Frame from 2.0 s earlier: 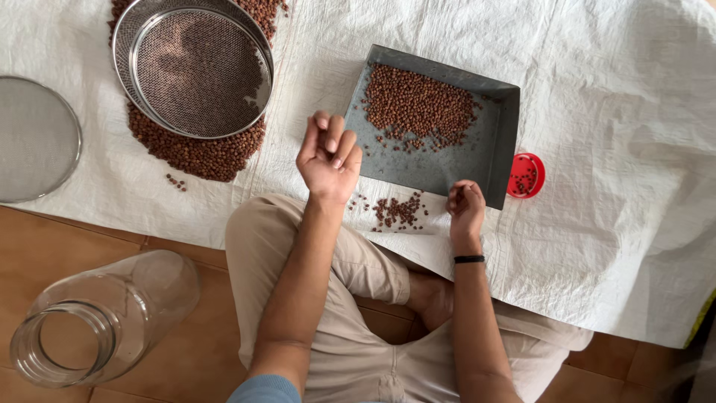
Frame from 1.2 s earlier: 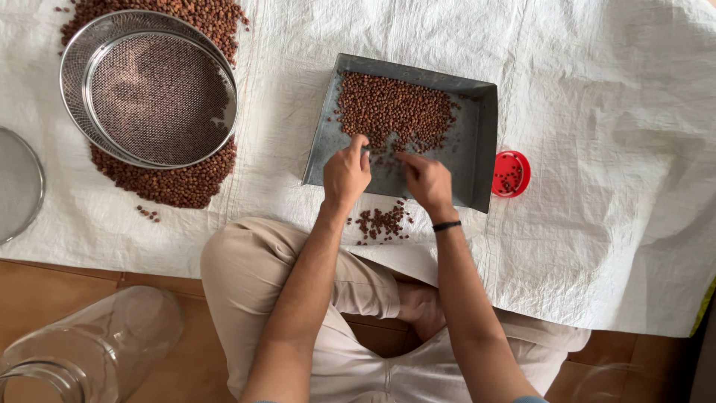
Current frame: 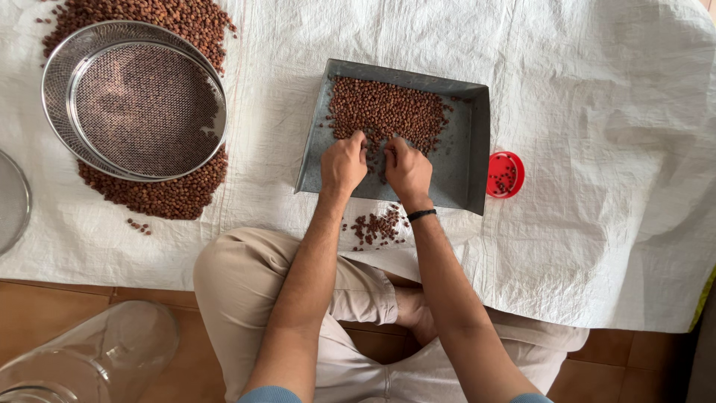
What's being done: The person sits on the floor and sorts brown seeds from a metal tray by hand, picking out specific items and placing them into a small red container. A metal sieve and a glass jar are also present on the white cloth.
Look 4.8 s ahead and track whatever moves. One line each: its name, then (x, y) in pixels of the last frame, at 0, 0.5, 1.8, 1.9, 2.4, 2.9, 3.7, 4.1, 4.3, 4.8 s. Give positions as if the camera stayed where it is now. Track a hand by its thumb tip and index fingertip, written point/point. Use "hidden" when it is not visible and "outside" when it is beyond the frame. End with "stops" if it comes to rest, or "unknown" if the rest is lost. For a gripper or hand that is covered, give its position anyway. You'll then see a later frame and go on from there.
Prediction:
left hand: (365, 148)/(362, 142) (372, 138)/(371, 129) (359, 122)/(365, 135) (356, 121)/(361, 129) (375, 145)/(374, 130) (369, 145)/(368, 136) (374, 146)/(371, 147) (374, 141)/(372, 145) (365, 127)/(370, 134) (384, 153)/(384, 154)
right hand: (388, 149)/(389, 148) (412, 148)/(407, 149) (402, 143)/(403, 143) (400, 142)/(403, 143) (400, 152)/(397, 132) (397, 150)/(396, 145) (403, 160)/(407, 159) (427, 165)/(431, 165) (415, 172)/(416, 168) (416, 151)/(417, 150)

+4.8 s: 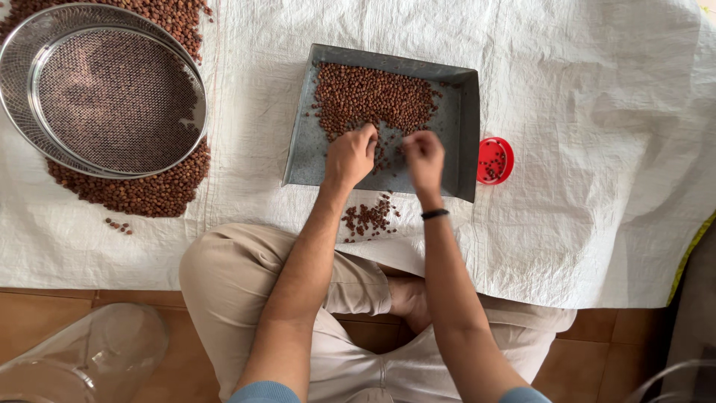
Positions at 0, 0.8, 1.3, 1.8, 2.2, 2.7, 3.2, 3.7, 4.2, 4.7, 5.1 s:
left hand: (374, 139)/(373, 140) (381, 132)/(379, 133) (379, 130)/(379, 134) (396, 135)/(401, 134) (394, 135)/(398, 130) (390, 133)/(392, 131) (398, 114)/(399, 128) (399, 133)/(399, 134) (387, 104)/(390, 118) (355, 79)/(368, 97) (368, 88)/(383, 109)
right hand: (406, 136)/(407, 136) (421, 145)/(422, 131) (416, 135)/(419, 131) (439, 141)/(433, 145) (434, 141)/(426, 140) (413, 138)/(413, 134) (425, 146)/(425, 139) (423, 148)/(429, 140) (419, 139)/(421, 128) (410, 129)/(407, 124) (406, 132)/(409, 130)

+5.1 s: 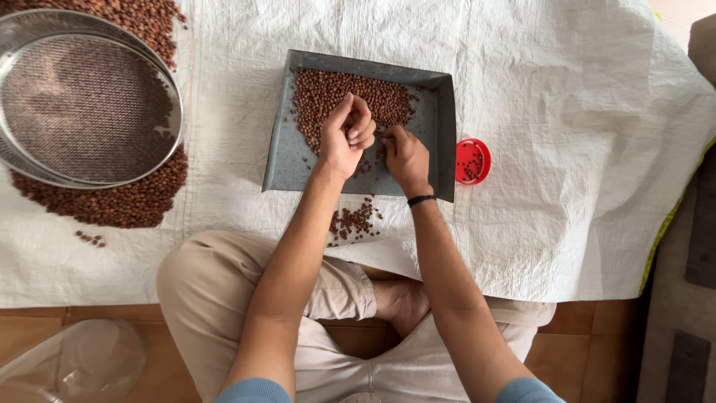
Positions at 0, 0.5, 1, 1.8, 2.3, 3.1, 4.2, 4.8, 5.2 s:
left hand: (344, 96)/(361, 116) (388, 206)/(393, 236) (399, 226)/(408, 247) (472, 309)/(451, 309) (301, 158)/(288, 173) (296, 160)/(283, 132) (304, 165)/(300, 142) (324, 162)/(338, 182) (300, 163)/(294, 151)
right hand: (386, 138)/(388, 136) (406, 200)/(397, 202) (424, 260)/(421, 250) (437, 238)/(435, 255) (460, 148)/(453, 167) (410, 165)/(408, 156) (362, 150)/(369, 147) (352, 187)/(346, 178) (384, 164)/(388, 152)

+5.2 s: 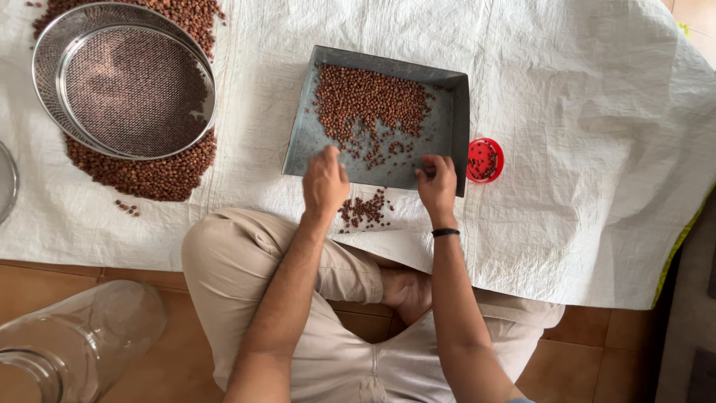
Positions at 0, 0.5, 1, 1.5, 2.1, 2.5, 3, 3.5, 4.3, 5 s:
left hand: (339, 166)/(335, 155) (344, 163)/(343, 158) (356, 155)/(354, 153) (346, 146)/(366, 172) (351, 158)/(345, 152) (354, 160)/(351, 157) (359, 156)/(358, 163) (373, 164)/(375, 162) (369, 146)/(375, 168) (356, 153)/(356, 151)
right hand: (419, 171)/(423, 160) (416, 162)/(422, 162) (408, 150)/(411, 149) (383, 168)/(378, 162) (408, 162)/(399, 150) (404, 159)/(401, 141) (398, 162)/(400, 160) (429, 152)/(431, 150) (409, 154)/(411, 137) (394, 160)/(392, 146)

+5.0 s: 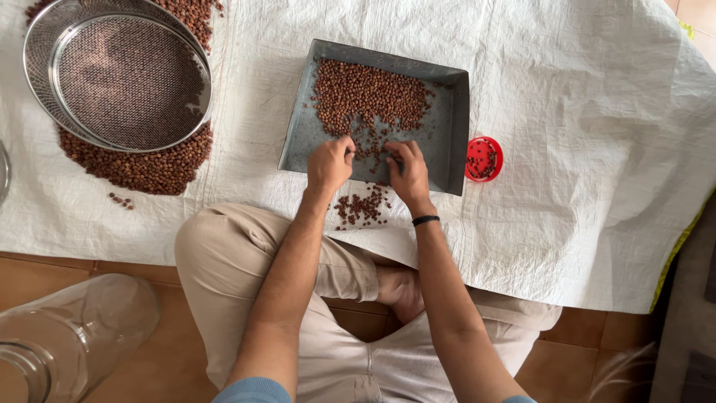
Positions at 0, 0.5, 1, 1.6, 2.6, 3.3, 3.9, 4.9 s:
left hand: (351, 151)/(351, 149) (367, 158)/(369, 148) (365, 157)/(366, 145) (367, 157)/(370, 146) (367, 149)/(367, 147) (366, 150)/(365, 148) (358, 136)/(362, 139) (323, 129)/(320, 107)
right hand: (389, 160)/(388, 146) (384, 158)/(384, 152) (384, 156)/(382, 153) (387, 156)/(385, 145) (383, 154)/(384, 149) (387, 152)/(387, 152) (383, 153)/(382, 153) (380, 153)/(374, 155)

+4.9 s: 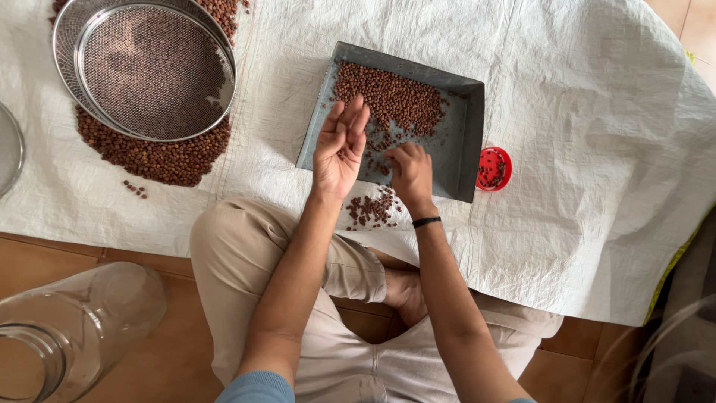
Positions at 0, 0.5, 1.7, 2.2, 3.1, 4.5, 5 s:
small bunch of brown seeds: (341, 156) (342, 158) hidden hidden (298, 178) hidden hidden
left hand: (341, 127)/(341, 105) (342, 128)/(351, 123) (348, 145)/(349, 144) (359, 144)/(358, 140) (285, 142)/(299, 152) (343, 127)/(339, 115) (363, 123)/(365, 114)
right hand: (391, 154)/(385, 156) (388, 155)/(384, 158) (402, 166)/(396, 154) (401, 162)/(399, 160) (403, 182)/(402, 180) (386, 116)/(387, 97) (416, 164)/(420, 148)

